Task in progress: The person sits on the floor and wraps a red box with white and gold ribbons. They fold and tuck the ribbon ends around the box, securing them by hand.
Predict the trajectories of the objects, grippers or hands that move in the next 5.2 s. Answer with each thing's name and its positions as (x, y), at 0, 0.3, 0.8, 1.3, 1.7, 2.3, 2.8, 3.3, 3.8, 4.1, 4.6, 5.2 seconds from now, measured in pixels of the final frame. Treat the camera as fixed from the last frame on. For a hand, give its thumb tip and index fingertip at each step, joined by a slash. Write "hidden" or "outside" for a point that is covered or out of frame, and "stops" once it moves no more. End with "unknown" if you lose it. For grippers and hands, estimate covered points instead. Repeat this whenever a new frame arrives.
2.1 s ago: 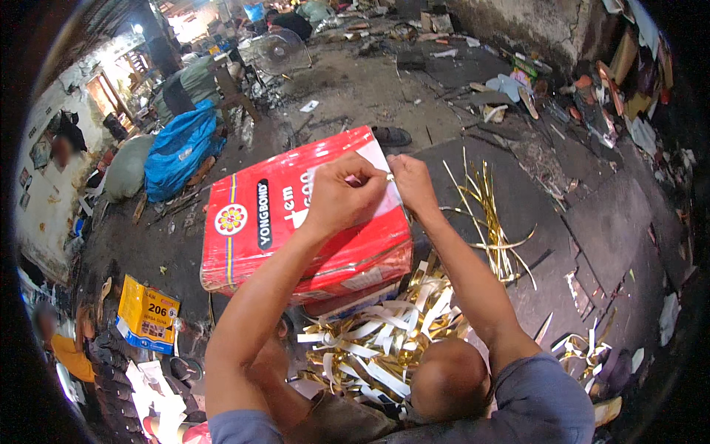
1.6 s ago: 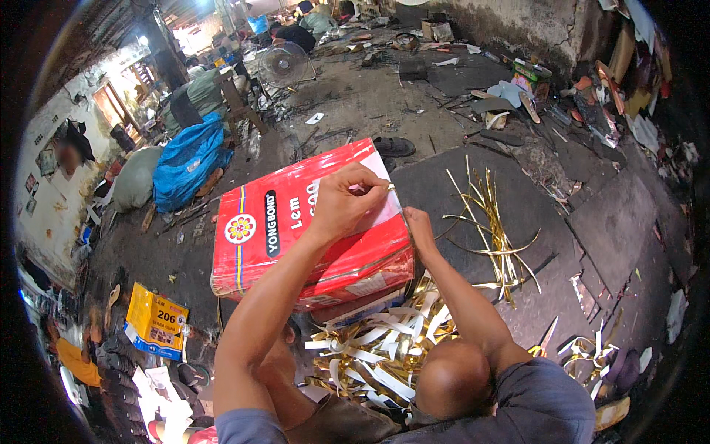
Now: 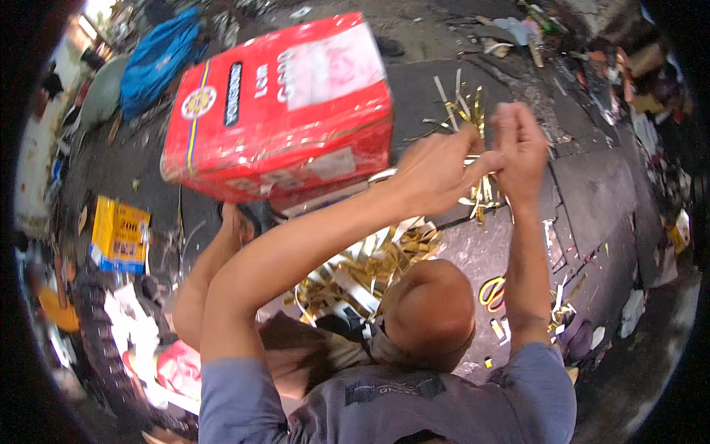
white and gold ribbon strip: (479, 162) (450, 176) (478, 172) hidden hidden hidden hidden hidden hidden hidden hidden hidden
white and gold ribbon strip: hidden hidden hidden (341, 214) (221, 210) (165, 214) (302, 216) (114, 206) (219, 79) (230, 89) (228, 110) (236, 105)
left hand: (490, 156)/(475, 159) (405, 204)/(395, 221) (369, 247)/(363, 238) (327, 210)/(316, 164) unknown
right hand: (495, 109)/(489, 121) (500, 110)/(503, 121) (463, 149)/(467, 148) (348, 244)/(314, 186) (357, 210)/(339, 197) (359, 228)/(352, 219) (316, 243)/(268, 148) (387, 265)/(370, 245) (332, 96)/(339, 108) (354, 60)/(362, 69) (358, 66)/(357, 53) (370, 72)/(369, 62)

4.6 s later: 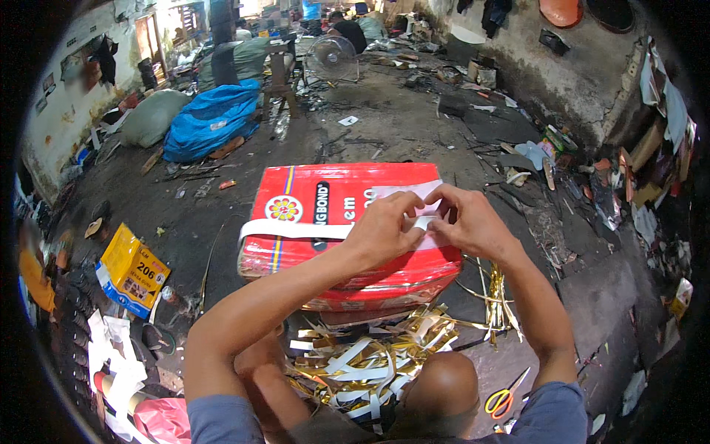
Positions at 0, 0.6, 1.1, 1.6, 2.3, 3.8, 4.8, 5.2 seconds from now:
white and gold ribbon strip: (311, 231) (336, 227) (335, 226) (325, 228) (347, 233) (369, 234) (462, 217) (450, 238)
left hand: (420, 232)/(418, 207) (426, 231)/(426, 222) (421, 230)/(420, 224) (421, 225)/(417, 223) (437, 223)/(434, 224) (441, 219)/(442, 219) (439, 218)/(440, 219) (435, 217)/(436, 217)
right hand: (433, 225)/(432, 211) (444, 233)/(443, 223) (439, 231)/(438, 223) (433, 225)/(435, 221) (445, 213)/(451, 228) (436, 231)/(433, 242) (447, 185)/(447, 200) (425, 244)/(417, 255)

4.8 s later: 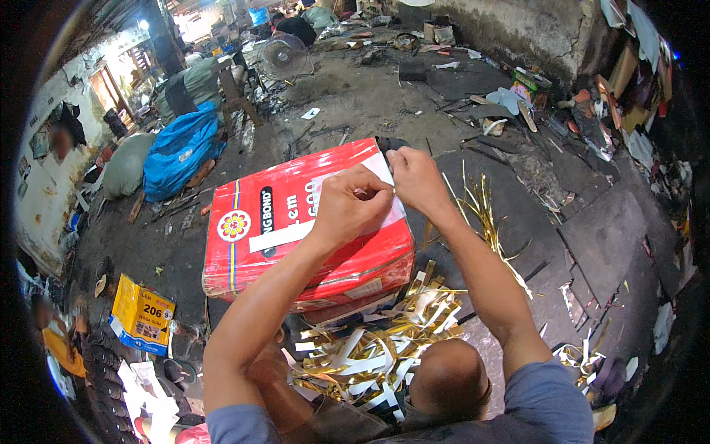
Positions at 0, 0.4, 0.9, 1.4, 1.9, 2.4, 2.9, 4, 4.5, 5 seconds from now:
white and gold ribbon strip: (393, 189) (401, 212) (408, 239) (419, 244) (459, 201) hidden hidden hidden hidden hidden
white and gold ribbon strip: hidden hidden hidden hidden hidden (394, 324) (356, 311) (268, 242) (259, 236) (263, 232)
left hand: (384, 192)/(386, 193) (381, 193)/(382, 192) (378, 193)/(383, 192) (380, 199)/(388, 192) (392, 218)/(396, 175) (389, 332)/(376, 320) (357, 318)/(358, 320) (203, 257)/(204, 259) (370, 208)/(358, 182) (373, 208)/(372, 199)
right hand: (391, 154)/(398, 169) (395, 219)/(391, 232) (401, 236)/(400, 246) (415, 240)/(417, 249) (499, 187)/(507, 192) (380, 354)/(378, 344) (371, 336)/(370, 323) (385, 217)/(392, 214) (371, 203)/(374, 184) (385, 207)/(386, 197)

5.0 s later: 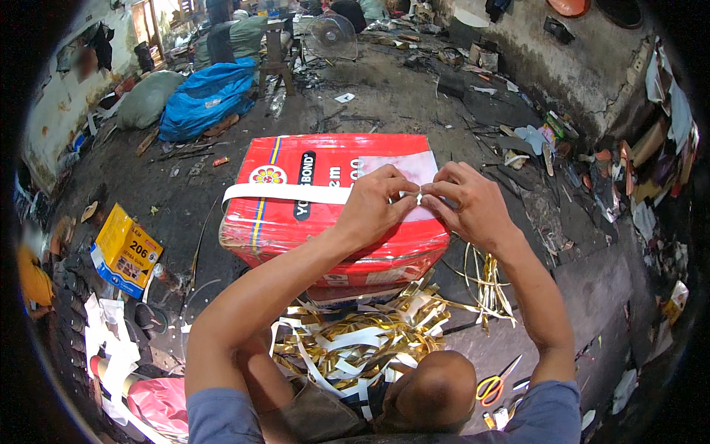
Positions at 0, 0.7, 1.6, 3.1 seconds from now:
white and gold ribbon strip: (300, 193) (296, 190) (316, 200) (426, 196)
left hand: (414, 200)/(415, 191) (412, 195)/(410, 192) (432, 192)/(427, 192) (429, 189)/(426, 189)
right hand: (428, 202)/(431, 193) (429, 196)/(430, 190) (444, 185)/(445, 203) (420, 255)/(416, 263)

